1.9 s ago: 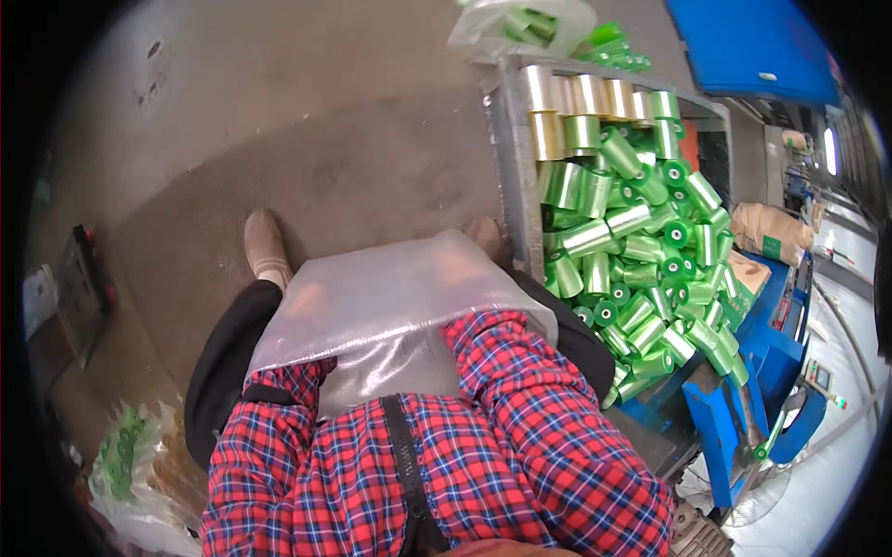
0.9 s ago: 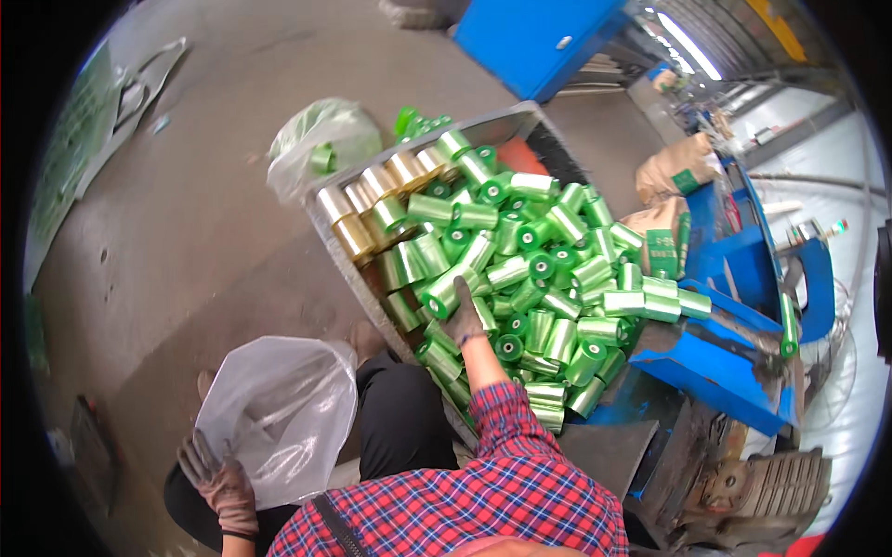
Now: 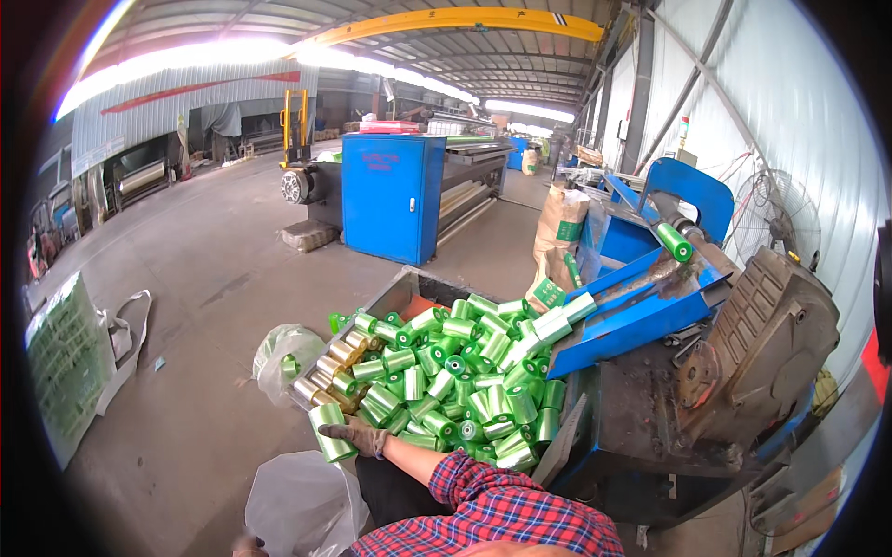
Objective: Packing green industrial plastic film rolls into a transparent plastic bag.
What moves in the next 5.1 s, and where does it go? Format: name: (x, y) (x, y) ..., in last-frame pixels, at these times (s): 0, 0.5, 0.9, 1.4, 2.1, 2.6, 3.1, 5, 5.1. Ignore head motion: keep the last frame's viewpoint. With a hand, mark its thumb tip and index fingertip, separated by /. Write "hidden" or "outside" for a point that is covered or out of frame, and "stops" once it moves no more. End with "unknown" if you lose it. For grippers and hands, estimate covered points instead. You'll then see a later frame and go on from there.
transparent plastic bag: (304, 508) (314, 511) (306, 518) (313, 502) (305, 528) (309, 524) (326, 520) (289, 498) (301, 511)
green film roll: (332, 432) (318, 535) (306, 545) (302, 547) stops
green film roll: hidden hidden hidden hidden (412, 443) (411, 399) (314, 528) hidden hidden
left hand: (257, 548)/(260, 546) (267, 549)/(268, 540) (266, 553)/(261, 536) (252, 547)/(251, 524) outside/(313, 546) outside outside (315, 527)/(301, 527) (304, 521)/(284, 519)
right hand: (323, 428)/(321, 427) (340, 549)/(334, 536) (310, 550)/(309, 547) outside (413, 453)/(421, 433) (419, 383)/(413, 395) (308, 537)/(325, 527) (307, 450)/(307, 425) (340, 463)/(334, 444)

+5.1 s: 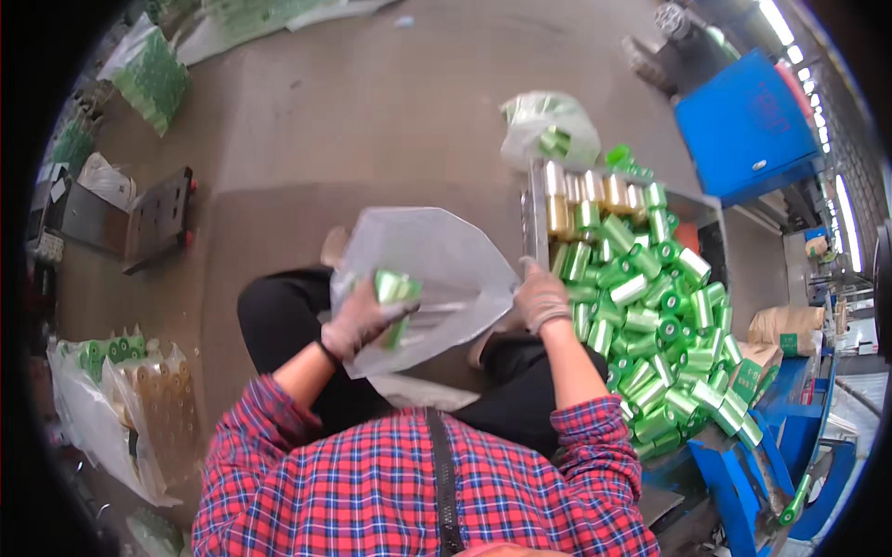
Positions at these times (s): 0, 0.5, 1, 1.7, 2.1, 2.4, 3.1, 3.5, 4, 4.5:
transparent plastic bag: (425, 285) (438, 281) (357, 321) (415, 288) (432, 284) (446, 270) (514, 303) (514, 303) (383, 335) (407, 301)
green film roll: (394, 295) hidden hidden hidden (477, 298) stops
green film roll: hidden hidden hidden (516, 270) (422, 299) (440, 317) hidden hidden hidden hidden
green film roll: hidden hidden hidden hidden hidden hidden (610, 321) (534, 283) (362, 317) (430, 298)
left hand: (420, 309)/(399, 276) (446, 324)/(437, 315) (457, 320)/(453, 313) (517, 297)/(501, 223) (436, 309)/(409, 297) (440, 317)/(421, 309) (563, 255)/(558, 220) (544, 304)/(547, 252) (403, 320)/(402, 317) (434, 353)/(443, 352)
right hand: (516, 287)/(531, 265) (525, 306)/(525, 274) (572, 279)/(581, 272) (556, 266)/(561, 235) (526, 289)/(532, 264) (514, 290)/(520, 281) (593, 325)/(609, 323) (577, 361)/(598, 347) (581, 373)/(602, 363) (578, 371)/(598, 361)

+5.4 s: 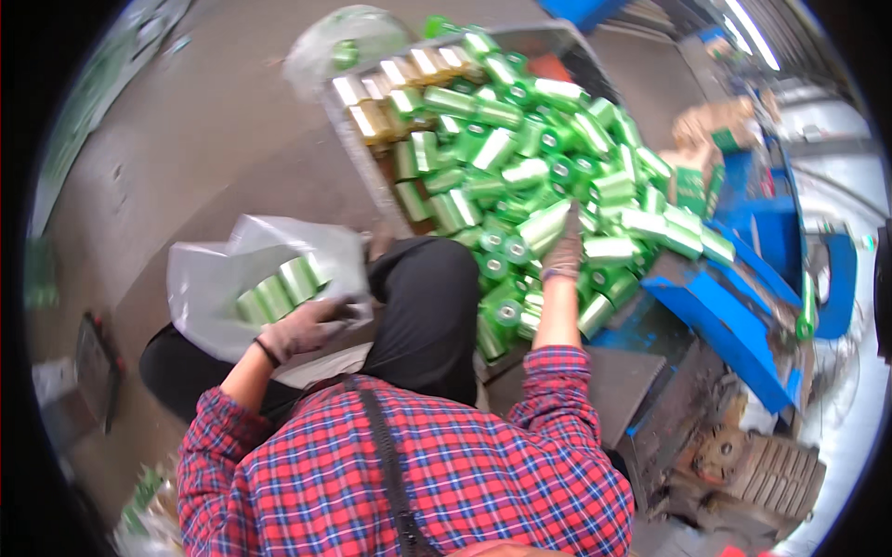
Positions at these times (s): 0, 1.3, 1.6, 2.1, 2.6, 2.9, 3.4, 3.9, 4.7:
transparent plastic bag: (272, 290) (264, 277) (270, 279) (270, 259) (275, 306) (274, 288) (241, 294) (238, 277) (278, 280)
green film roll: (548, 226) (267, 294) (291, 274) (300, 279) (285, 292) stops
green film roll: hidden hidden hidden hidden (419, 192) (461, 170) (273, 281) (255, 305) (255, 305)
left hand: (329, 334)/(339, 310) (232, 349)/(227, 288) (305, 294)/(304, 267) (321, 295)/(306, 258) (344, 355)/(345, 328) (241, 311)/(218, 277) (195, 291)/(194, 301) (184, 292)/(177, 284) (293, 344)/(314, 325)
right hand: (573, 206)/(563, 205) (354, 231)/(329, 166) (363, 226)/(358, 183) (351, 235)/(346, 200) (416, 206)/(425, 204) (484, 160)/(455, 159) (259, 286)/(286, 267) (275, 211)/(290, 211) (451, 141)/(416, 147)

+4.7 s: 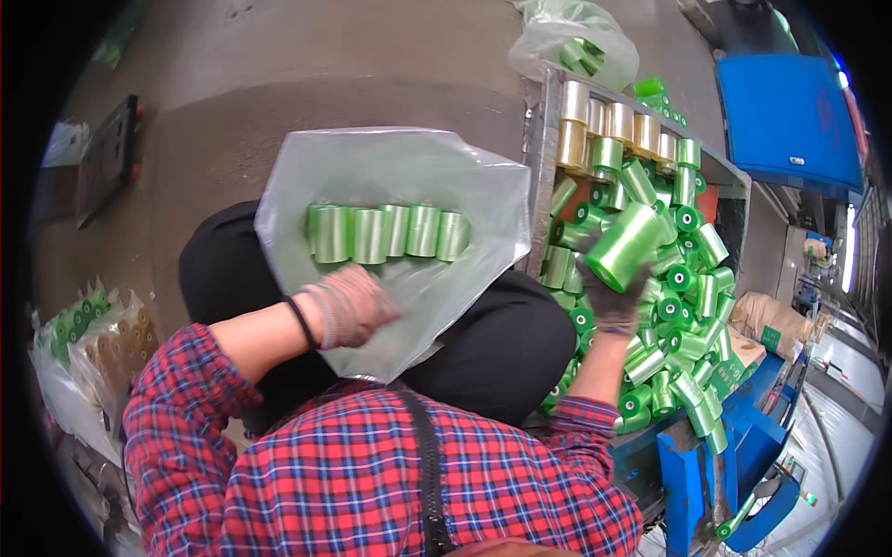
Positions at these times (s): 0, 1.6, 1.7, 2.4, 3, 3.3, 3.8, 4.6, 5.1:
transparent plastic bag: (390, 244) (384, 227) (388, 229) (399, 228) (391, 258) (397, 258) (400, 259) (350, 257) (383, 263)
green film roll: (624, 246) (376, 231) (376, 231) hidden hidden hidden hidden hidden hidden
green film roll: hidden (585, 218) (598, 229) (442, 233) stops
green film roll: hidden hidden hidden hidden hidden (572, 251) (572, 251) (604, 281) (619, 296)
left hand: (368, 322)/(398, 312) (351, 304)/(365, 282) (357, 316)/(376, 297) (353, 319)/(371, 292) (335, 275)/(352, 226) (373, 257)/(378, 209) (336, 259)/(339, 203) (376, 319)/(379, 283) (333, 286)/(339, 246)
right hand: (652, 258)/(609, 223) (597, 223)/(578, 217) (613, 234)/(590, 222) (421, 239)/(446, 208) (448, 259)/(474, 222) (446, 252)/(473, 233) (441, 256)/(466, 234) (529, 220)/(535, 214) (634, 314)/(645, 294)

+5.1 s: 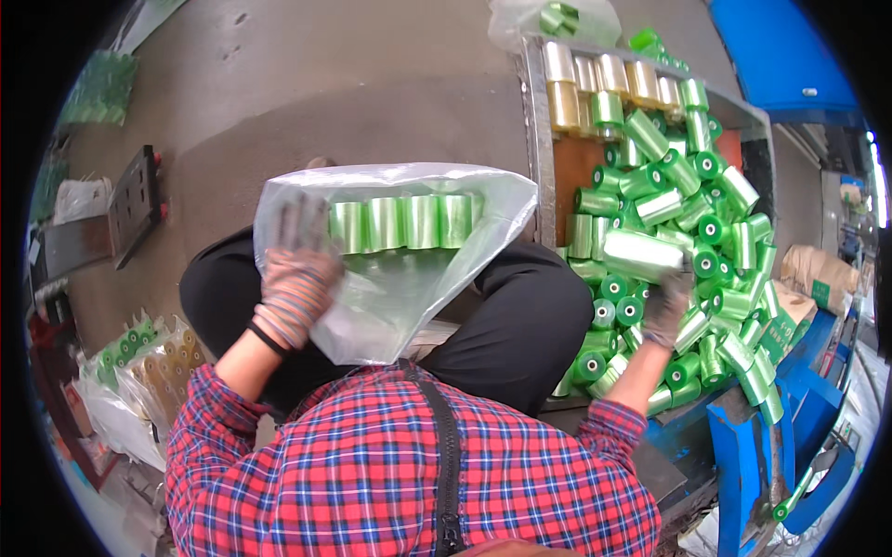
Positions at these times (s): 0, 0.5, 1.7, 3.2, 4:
transparent plastic bag: (393, 251) (397, 252) (405, 199) (410, 221) (396, 225)
green film roll: (644, 256) (363, 237) (359, 198) hidden hidden
green film roll: hidden hidden (636, 181) (477, 223) (477, 223)
left hand: (348, 277)/(350, 241) (292, 234)/(305, 204) (336, 165)/(348, 144) (330, 270)/(318, 221) (451, 230)/(419, 223)
right hand: (661, 274)/(673, 252) (348, 223)/(397, 206) (626, 201)/(655, 199) (497, 253)/(513, 193) (523, 220)/(538, 192)

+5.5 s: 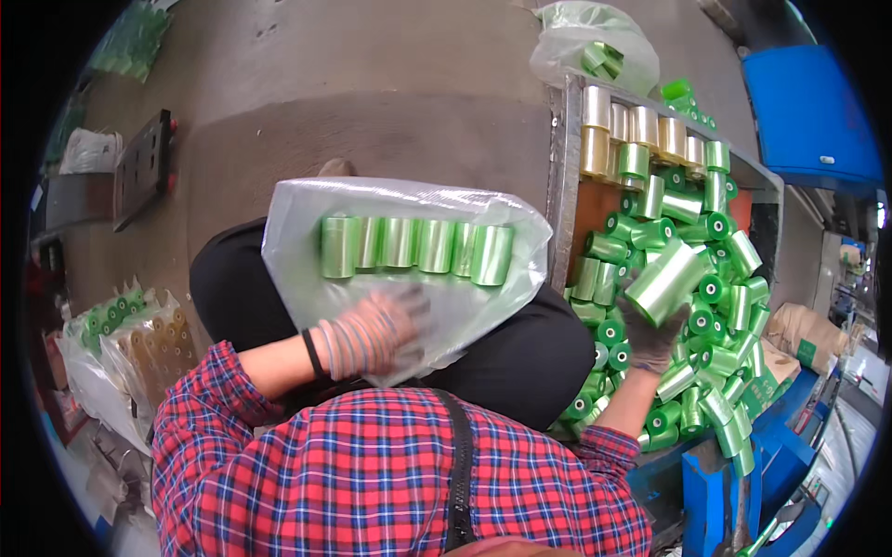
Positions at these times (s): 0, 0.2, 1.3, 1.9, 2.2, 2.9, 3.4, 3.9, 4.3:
transparent plastic bag: (404, 272) (390, 269) (383, 279) (401, 284) (418, 239) (448, 283) stops
green film roll: (666, 281) (541, 264) (412, 243) hidden hidden hidden hidden hidden hidden
green film roll: hidden hidden hidden hidden hidden (608, 413) (606, 415) (622, 414) (480, 249)
left hand: (409, 339)/(424, 302) (312, 212)/(294, 183) (290, 227)/(289, 223) (364, 248)/(372, 225) (303, 246)/(321, 190) (465, 393)/(515, 366) (536, 425)/(588, 406) (598, 464)/(651, 406) (466, 305)/(499, 229)
right hand: (677, 289)/(646, 258) (556, 272)/(537, 246) (366, 248)/(405, 229) (390, 254)/(412, 224) (546, 301)/(550, 218) (562, 410)/(586, 381) (593, 416)/(611, 409) (632, 423)/(641, 398) (572, 383)/(586, 386)

